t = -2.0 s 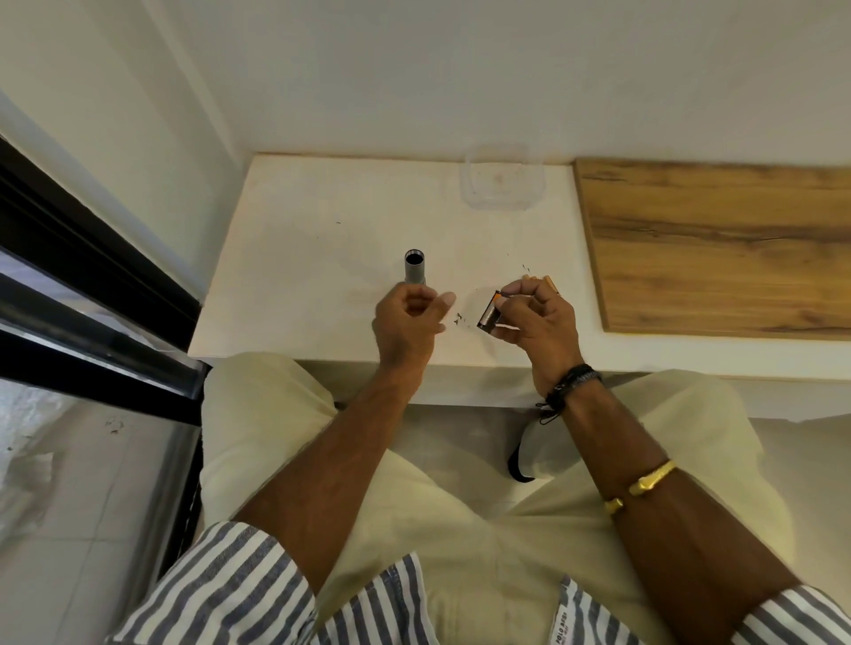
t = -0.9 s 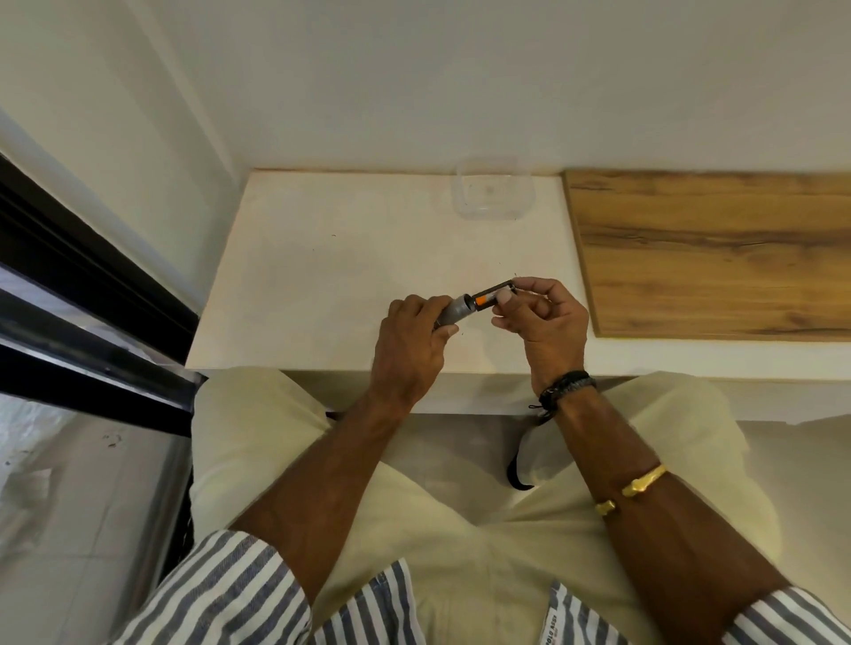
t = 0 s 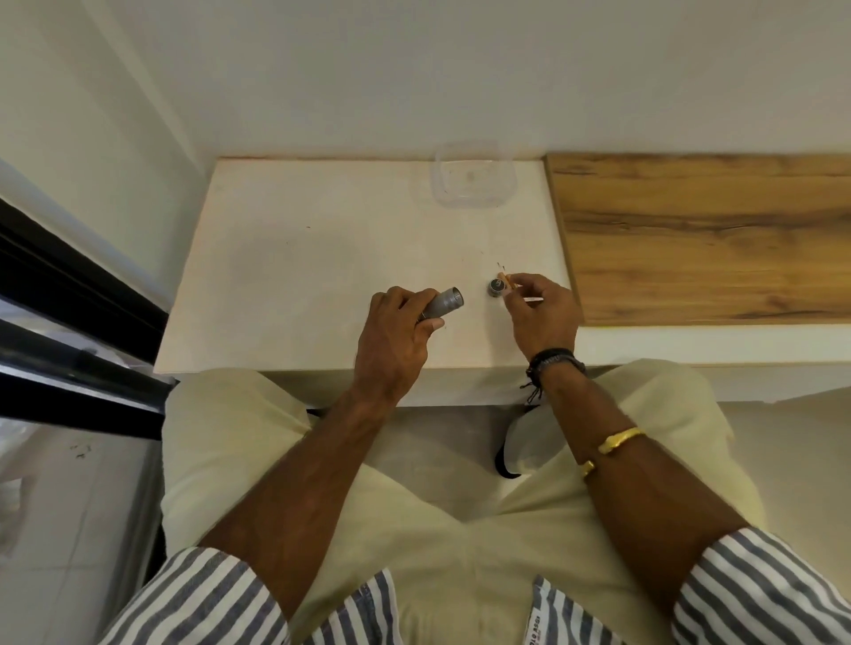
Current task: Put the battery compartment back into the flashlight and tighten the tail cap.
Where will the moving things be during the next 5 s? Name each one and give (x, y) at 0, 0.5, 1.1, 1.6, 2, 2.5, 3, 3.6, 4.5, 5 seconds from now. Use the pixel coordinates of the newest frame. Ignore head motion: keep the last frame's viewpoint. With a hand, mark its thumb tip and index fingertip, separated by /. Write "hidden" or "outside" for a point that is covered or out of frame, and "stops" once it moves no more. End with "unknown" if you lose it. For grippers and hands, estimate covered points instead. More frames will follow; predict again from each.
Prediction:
silver flashlight tail cap: (496, 287) (494, 283) (465, 300) (463, 308) stops
right hand: (511, 289)/(512, 279) (489, 285)/(499, 277) (465, 313)/(466, 290) (460, 311)/(467, 301) (464, 299)/(469, 286) (458, 308)/(462, 296) (457, 308)/(462, 298) (461, 325)/(458, 298) (467, 296)/(472, 306) (466, 298)/(479, 321)

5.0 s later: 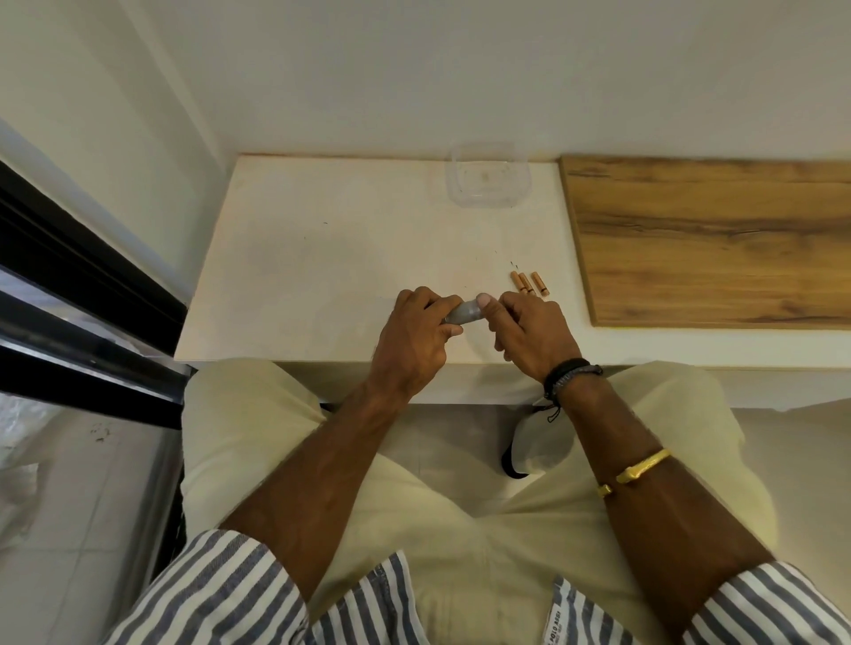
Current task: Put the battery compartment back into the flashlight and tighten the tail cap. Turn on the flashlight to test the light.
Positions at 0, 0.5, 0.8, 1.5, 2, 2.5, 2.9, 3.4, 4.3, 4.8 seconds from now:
silver flashlight: (456, 315) (456, 315) (461, 305) (503, 311) (507, 308) (508, 309) (506, 306) (509, 277) (523, 253) (508, 272)
silver flashlight tail cap: (479, 309) (482, 308) (487, 292) hidden hidden hidden hidden hidden hidden hidden
left hand: (451, 323)/(453, 300) (450, 323)/(453, 308) (459, 315)/(453, 292) (360, 267)/(419, 281) (353, 263)/(418, 277) (359, 266)/(422, 279) (354, 261)/(422, 278) (335, 264)/(392, 271) (337, 265)/(393, 269) (348, 265)/(407, 278)
right hand: (482, 294)/(493, 318) (480, 301)/(487, 301) (475, 298)/(476, 293) (537, 295)/(524, 291) (543, 293)/(530, 287) (544, 294)/(531, 288) (551, 284)/(529, 286) (486, 277)/(500, 257) (520, 262)/(531, 240) (529, 257)/(524, 255)

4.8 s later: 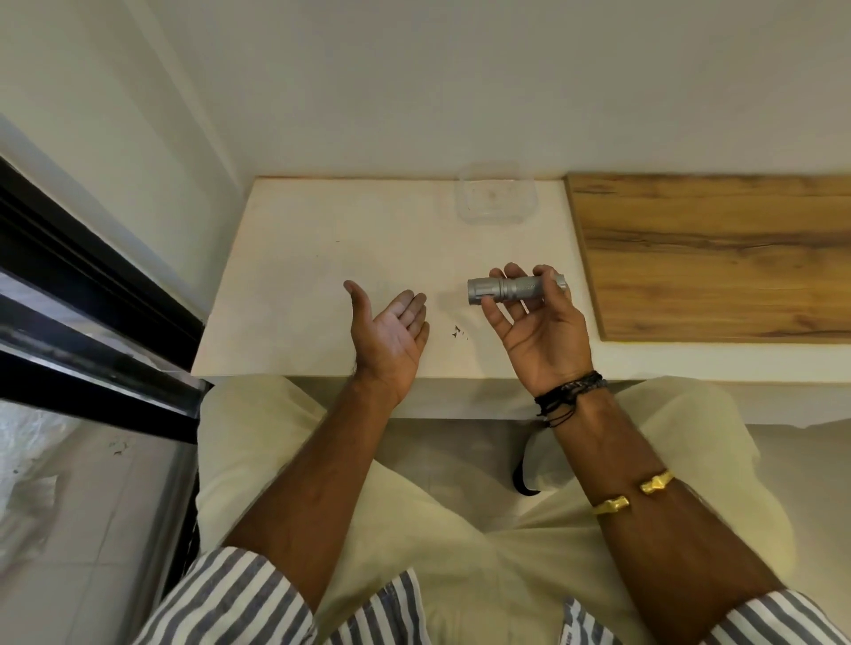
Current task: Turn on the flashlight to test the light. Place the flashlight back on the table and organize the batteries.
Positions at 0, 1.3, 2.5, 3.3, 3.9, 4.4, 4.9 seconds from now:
silver flashlight: (515, 289) (495, 308) (417, 190) (415, 166) (413, 157) stops
left hand: (359, 283)/(416, 294) (462, 332)/(460, 303) (410, 197)/(410, 187) (410, 171)/(409, 162) (407, 160)/(406, 152) (393, 155)/(392, 146) (427, 199)/(431, 192)
right hand: (535, 273)/(530, 271) (524, 284)/(505, 282) (416, 188)/(423, 168) (413, 167)/(419, 148) (411, 163)/(416, 140) (415, 163)/(428, 138) (477, 204)/(482, 191)

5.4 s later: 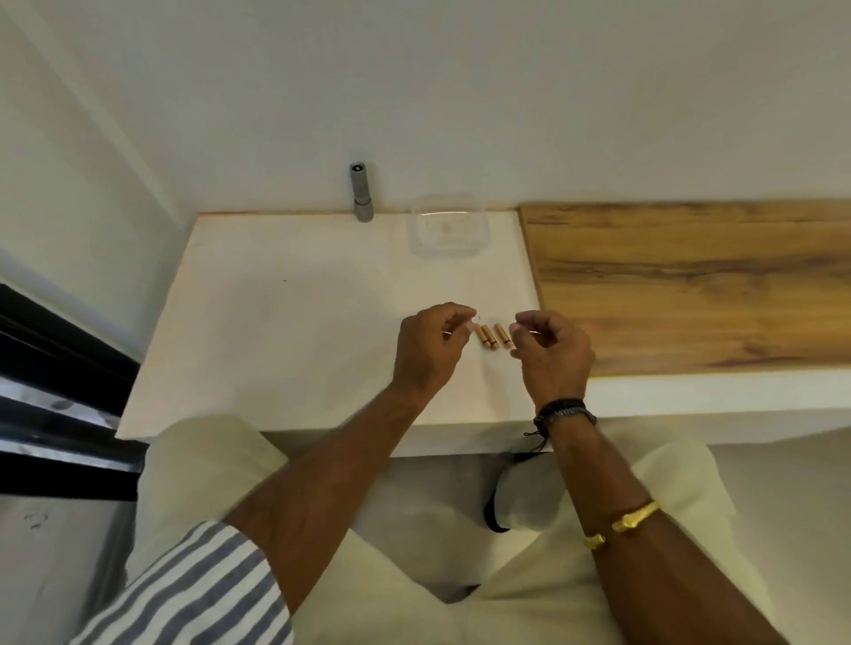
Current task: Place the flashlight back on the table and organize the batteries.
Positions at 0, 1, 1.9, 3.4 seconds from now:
pair of copper-colored batteries: (487, 336) (479, 345) (450, 341) (436, 236)
single copper-colored battery: (504, 335) (495, 330) (464, 333) (454, 214)
left hand: (469, 319)/(470, 308) (472, 342)/(472, 338) (438, 338)/(441, 334) (414, 223)/(407, 222)
right hand: (516, 326)/(519, 317) (506, 337)/(508, 332) (473, 333)/(472, 332) (494, 226)/(493, 212)

